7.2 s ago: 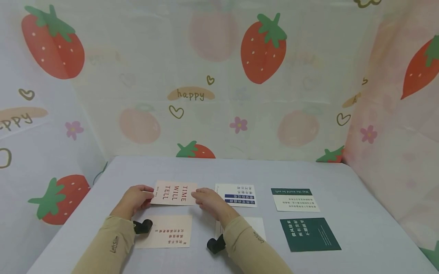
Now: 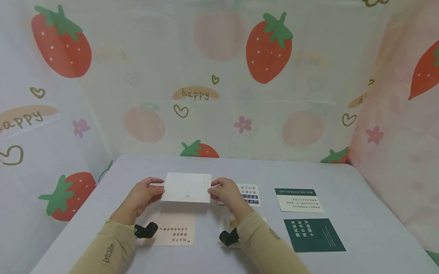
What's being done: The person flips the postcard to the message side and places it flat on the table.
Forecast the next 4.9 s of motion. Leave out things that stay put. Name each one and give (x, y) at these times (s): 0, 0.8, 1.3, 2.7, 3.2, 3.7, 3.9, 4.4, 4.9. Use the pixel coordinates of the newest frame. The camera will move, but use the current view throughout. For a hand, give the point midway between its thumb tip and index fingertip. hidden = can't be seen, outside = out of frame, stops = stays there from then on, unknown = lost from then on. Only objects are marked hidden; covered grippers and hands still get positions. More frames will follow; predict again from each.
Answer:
pink TIME WILL TELL postcard: (187, 187) (185, 188) (182, 189) (177, 190) stops
left hand: (166, 181) (167, 185) (165, 184) (159, 184) (159, 185) (158, 184) (160, 183) (169, 183) (177, 181)
right hand: (207, 185) (207, 186) (201, 188) (198, 187) (198, 187) (198, 186) (198, 185) (205, 182) (216, 179)

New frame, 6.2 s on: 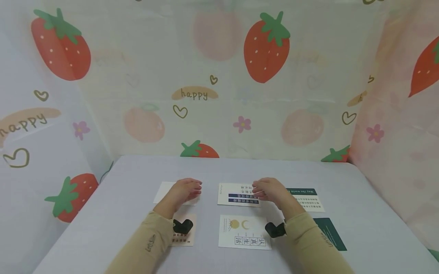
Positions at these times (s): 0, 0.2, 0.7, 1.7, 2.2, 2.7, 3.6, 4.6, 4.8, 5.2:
left hand: (199, 181) (202, 182) (209, 184) (213, 186) (214, 188) stops
right hand: (248, 181) (251, 181) (256, 185) (256, 186) (254, 187) (253, 189) (252, 189) stops

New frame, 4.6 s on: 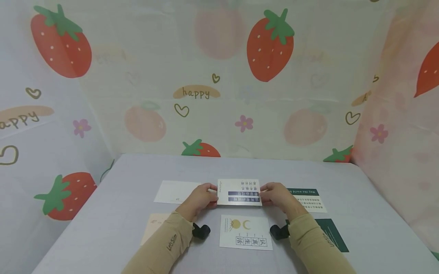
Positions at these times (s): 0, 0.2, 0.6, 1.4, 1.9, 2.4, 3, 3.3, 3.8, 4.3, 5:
left hand: (216, 190) (215, 189) (214, 189) (213, 188) (212, 187) (211, 187) (210, 187) (209, 186) (209, 185) stops

